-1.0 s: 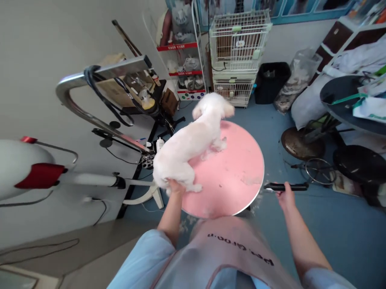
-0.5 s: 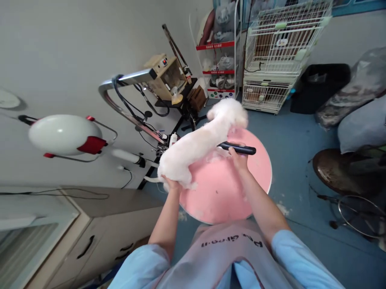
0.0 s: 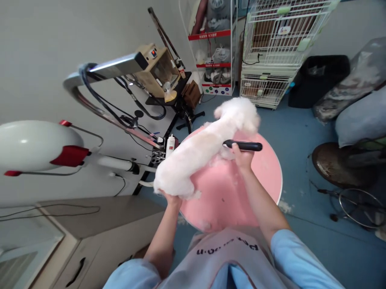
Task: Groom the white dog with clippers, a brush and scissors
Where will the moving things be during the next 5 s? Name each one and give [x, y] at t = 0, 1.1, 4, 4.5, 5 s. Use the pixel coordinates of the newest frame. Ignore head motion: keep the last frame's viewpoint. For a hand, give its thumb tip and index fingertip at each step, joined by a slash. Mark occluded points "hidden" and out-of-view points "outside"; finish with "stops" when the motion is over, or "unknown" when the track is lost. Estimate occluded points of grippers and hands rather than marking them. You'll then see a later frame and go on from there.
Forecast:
black and white cordless clippers: [243, 145] [251, 132] [238, 180] [265, 184] [280, 179]
left hand: [159, 186]/[165, 173] [160, 184]/[167, 174] [218, 210]/[219, 207] unknown
right hand: [233, 145]/[235, 146] [241, 130]/[242, 139] [232, 179]/[235, 178] [264, 184]/[266, 186] [286, 176]/[281, 179]

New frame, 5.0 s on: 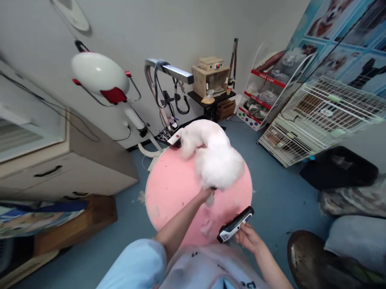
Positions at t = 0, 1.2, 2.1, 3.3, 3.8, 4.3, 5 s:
black and white cordless clippers: [236, 225] [231, 173] [220, 177] [199, 192] [212, 192] [210, 186] [210, 188]
right hand: [241, 226]/[237, 226] [224, 172]/[225, 168] [220, 174]/[217, 177] [194, 188]/[200, 184] [211, 186]/[209, 186] [211, 177]/[205, 183] [207, 182]/[202, 184]

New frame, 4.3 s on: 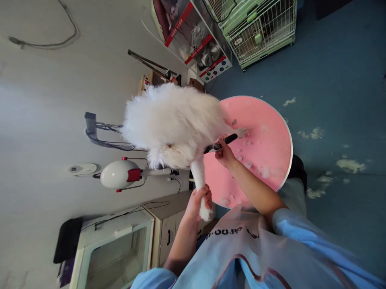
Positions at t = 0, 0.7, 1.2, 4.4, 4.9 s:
black and white cordless clippers: [221, 143] [219, 145] [222, 175] [215, 112] [224, 134]
small white dog: [181, 125] [184, 126] [183, 119] [180, 130] [178, 137]
left hand: [210, 187]/[204, 193] [215, 189]/[209, 197] [212, 190]/[207, 200] [195, 120]/[201, 123] [195, 129]/[203, 131]
right hand: [212, 138]/[217, 146] [208, 145]/[213, 150] [211, 171]/[215, 164] [215, 120]/[220, 118] [227, 140]/[225, 135]

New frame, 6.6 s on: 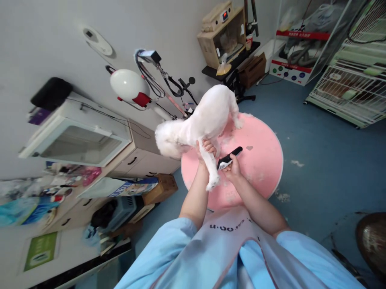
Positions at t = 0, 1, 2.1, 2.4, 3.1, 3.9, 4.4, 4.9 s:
black and white cordless clippers: [230, 157] [225, 142] [230, 133] [223, 143] [198, 135] [187, 154] [227, 173] [223, 160]
small white dog: [201, 124] [202, 130] [204, 132] [206, 135] [206, 130] [210, 128] [213, 133] [203, 134]
left hand: [196, 140]/[203, 144] [207, 173]/[205, 173] [216, 189]/[214, 190] [217, 190]/[215, 192] [217, 188]/[214, 189] [215, 187]/[214, 187] [207, 177]/[209, 177] [206, 187]/[208, 187]
right hand: [229, 153]/[227, 159] [217, 142]/[220, 139] [218, 140]/[218, 141] [211, 148]/[212, 146] [188, 145]/[193, 143] [187, 159]/[189, 153] [220, 172]/[221, 167] [225, 159]/[219, 160]

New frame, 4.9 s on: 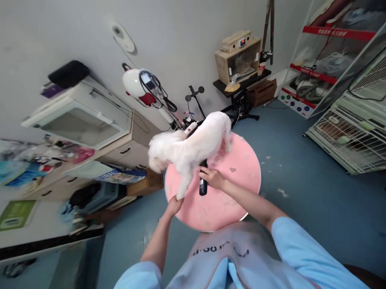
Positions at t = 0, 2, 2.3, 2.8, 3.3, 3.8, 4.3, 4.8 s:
black and white cordless clippers: [203, 178] [229, 141] [220, 147] [216, 151] [218, 152] [222, 152] [233, 154] [250, 129]
small white dog: [194, 147] [194, 151] [191, 152] stops
left hand: [181, 199]/[184, 200] [194, 203]/[194, 201] [194, 203]/[196, 203] [195, 203]/[197, 203] [196, 203]/[198, 204] [197, 200]/[198, 201] unknown
right hand: [205, 177]/[199, 177] [223, 143]/[222, 135] [220, 148]/[216, 141] [218, 154]/[213, 146] [220, 158]/[214, 151] [224, 157]/[218, 152] [233, 156]/[226, 152] [249, 132]/[246, 132]

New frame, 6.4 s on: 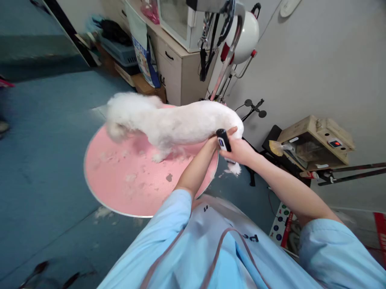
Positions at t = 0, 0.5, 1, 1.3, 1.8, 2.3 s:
black and white cordless clippers: [224, 144] [229, 165] [256, 151] [240, 167] [242, 160] [247, 149]
right hand: [220, 154]/[225, 147] [227, 169]/[228, 164] [246, 158]/[245, 152] [235, 170]/[235, 165] [241, 157]/[239, 154] [247, 149]/[243, 149]

